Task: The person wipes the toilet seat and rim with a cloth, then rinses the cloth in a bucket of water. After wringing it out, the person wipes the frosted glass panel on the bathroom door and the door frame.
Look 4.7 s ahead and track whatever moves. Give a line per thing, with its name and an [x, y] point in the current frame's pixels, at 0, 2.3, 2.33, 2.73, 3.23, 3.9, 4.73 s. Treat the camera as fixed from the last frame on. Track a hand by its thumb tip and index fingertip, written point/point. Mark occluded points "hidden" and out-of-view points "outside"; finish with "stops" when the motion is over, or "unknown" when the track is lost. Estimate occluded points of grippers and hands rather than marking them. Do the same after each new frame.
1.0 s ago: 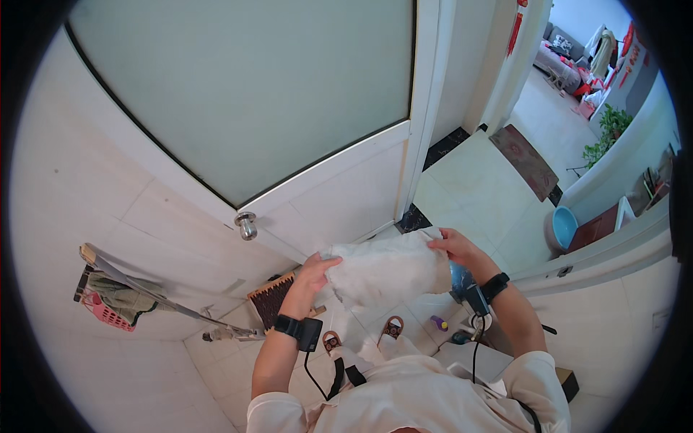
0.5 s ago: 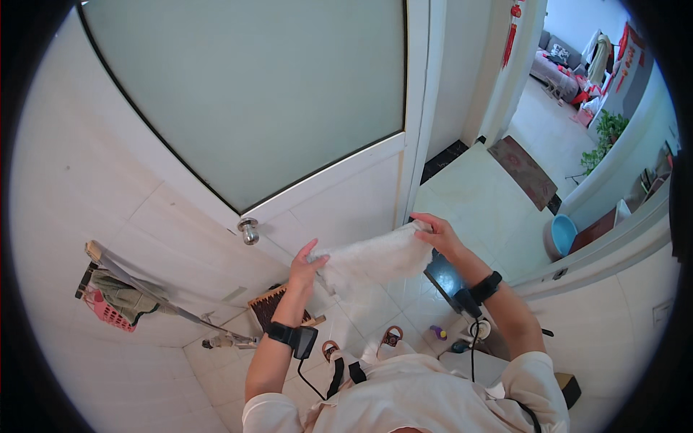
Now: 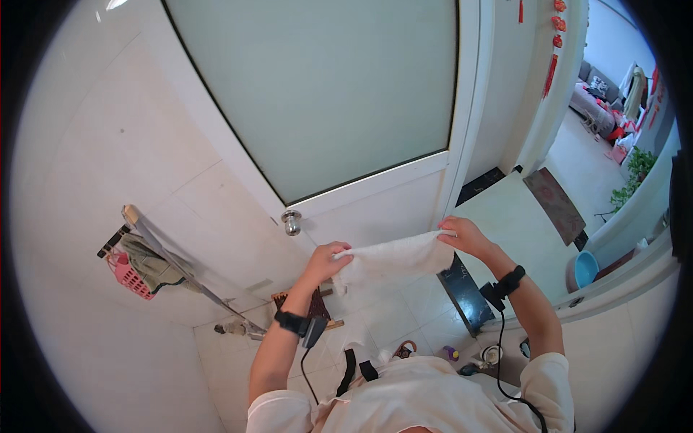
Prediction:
light gray cleaning cloth: [392, 260] [210, 102] [209, 92] outside hidden hidden hidden
left hand: [350, 256]/[348, 253] [238, 153]/[239, 148] [238, 152]/[240, 149] [228, 141]/[236, 146] [230, 148]/[234, 149] [224, 166]/[224, 177] [208, 175]/[216, 179]
right hand: [439, 237]/[444, 233] [216, 129]/[199, 114] [216, 118]/[199, 104] outside unknown

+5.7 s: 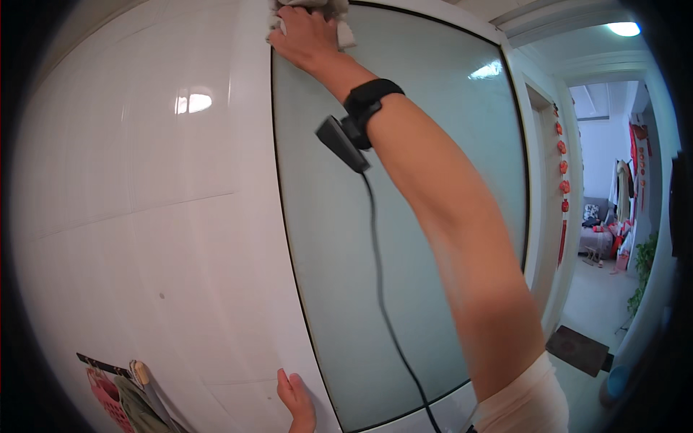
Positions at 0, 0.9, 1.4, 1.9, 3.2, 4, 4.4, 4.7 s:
light gray cleaning cloth: [312, 14] [495, 57] [514, 145] [497, 335] [490, 185] [500, 98] [463, 148] [454, 59]
left hand: [292, 375]/[294, 381] [245, 389]/[239, 390] [222, 391]/[212, 386] [232, 385]/[220, 381] [249, 274]/[236, 280] [250, 277]/[226, 283] [251, 278]/[226, 279] [260, 278]/[255, 290]
right hand: [275, 35]/[284, 14] [486, 52]/[484, 42] [502, 177]/[507, 152] [484, 354]/[490, 336] [476, 216]/[478, 188] [474, 115]/[482, 94] [458, 183]/[454, 159] [429, 89]/[433, 64]

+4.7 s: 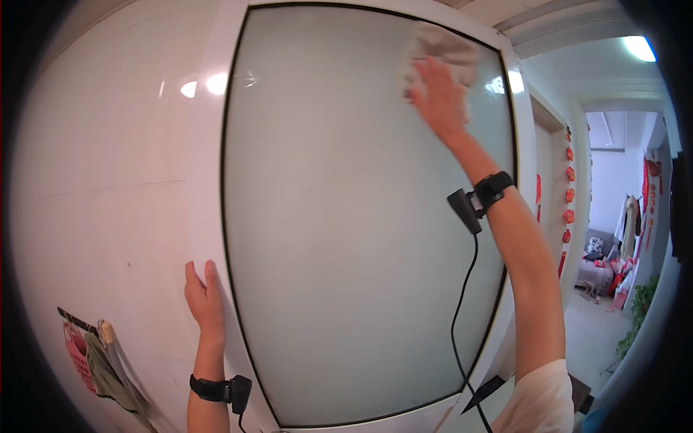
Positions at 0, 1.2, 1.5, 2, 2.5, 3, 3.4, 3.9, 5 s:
light gray cleaning cloth: [440, 60] [290, 25] [286, 65] [286, 347] [288, 232] [303, 427] [337, 428] [328, 428] [457, 387]
left hand: [207, 262]/[205, 274] [217, 269]/[212, 267] [216, 268]/[212, 265] [203, 262]/[212, 262] [206, 260]/[213, 257] [199, 261]/[209, 265] [200, 261]/[209, 262] [187, 259]/[185, 246] unknown
right hand: [410, 91]/[416, 64] [260, 33]/[269, 10] [253, 70]/[258, 45] [279, 369]/[267, 350] [271, 281]/[261, 255] outside/[299, 432] outside outside [446, 391]/[459, 381]

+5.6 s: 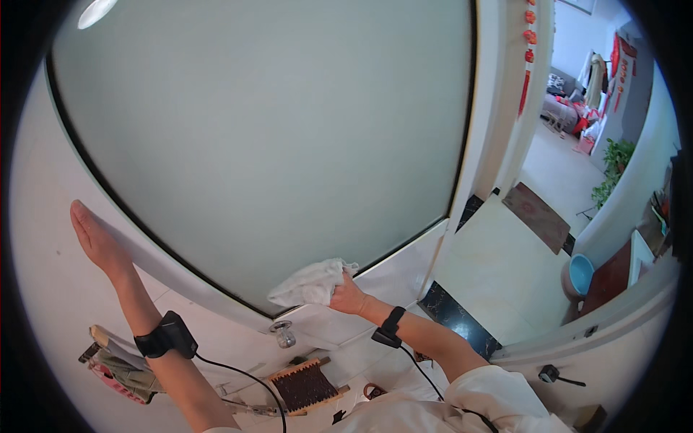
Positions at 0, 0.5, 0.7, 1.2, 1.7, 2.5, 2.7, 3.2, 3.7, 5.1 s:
light gray cleaning cloth: [313, 283] [417, 168] [323, 263] [362, 133] [355, 163] [304, 311] [291, 313] [237, 299] [310, 311] [478, 63]
left hand: [77, 208]/[76, 199] [80, 207]/[77, 198] [80, 208]/[79, 199] [84, 201]/[93, 194] [84, 196]/[93, 187] [83, 196]/[93, 184] [83, 196]/[93, 186] [79, 198]/[92, 192] [75, 209]/[71, 199] [77, 240]/[70, 232]
right hand: [318, 294]/[311, 287] [390, 197]/[402, 175] [327, 277]/[319, 264] [339, 182]/[344, 155] [336, 197]/[330, 167] [320, 324]/[304, 320] [313, 322]/[297, 322] [254, 320]/[238, 313] [333, 319]/[323, 318] [460, 87]/[464, 60]

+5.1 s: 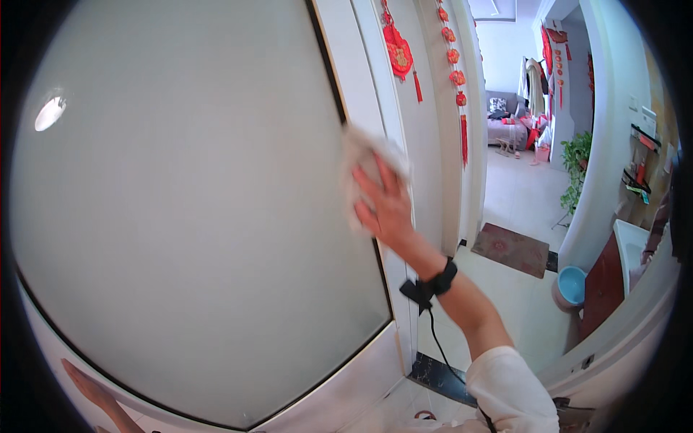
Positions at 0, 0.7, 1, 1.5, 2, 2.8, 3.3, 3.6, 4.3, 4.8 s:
light gray cleaning cloth: [375, 168] [364, 137] outside outside outside outside outside hidden hidden [32, 245]
left hand: [67, 366]/[60, 356] [74, 367]/[69, 360] [78, 372]/[74, 365] [83, 374]/[78, 369] [86, 371]/[81, 361] [84, 372]/[81, 364] [82, 370]/[77, 362] [80, 360]/[75, 346] [77, 358]/[73, 345] [74, 355]/[81, 344]
right hand: [361, 202]/[356, 172] [355, 175]/[342, 142] outside outside unknown

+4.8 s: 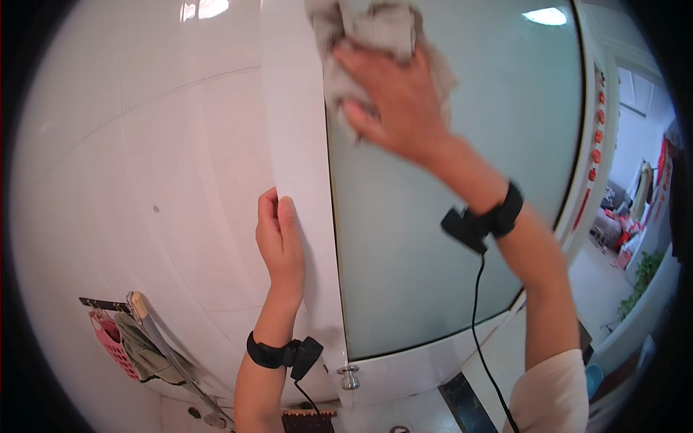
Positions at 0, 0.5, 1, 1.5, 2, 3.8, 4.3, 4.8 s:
light gray cleaning cloth: [379, 60] [377, 283] outside outside [576, 66] [474, 257] [523, 278] [454, 340]
left hand: [283, 197]/[288, 193] [283, 197]/[290, 193] [264, 208]/[259, 201] [227, 221]/[215, 212] [210, 222]/[200, 212] [229, 207]/[217, 195] [240, 211]/[224, 199] [259, 205]/[247, 189]
right hand: [351, 108]/[340, 61] [366, 311]/[354, 299] outside outside [563, 72]/[569, 52] [466, 277]/[468, 256] [515, 279]/[529, 268] [446, 342]/[455, 334]

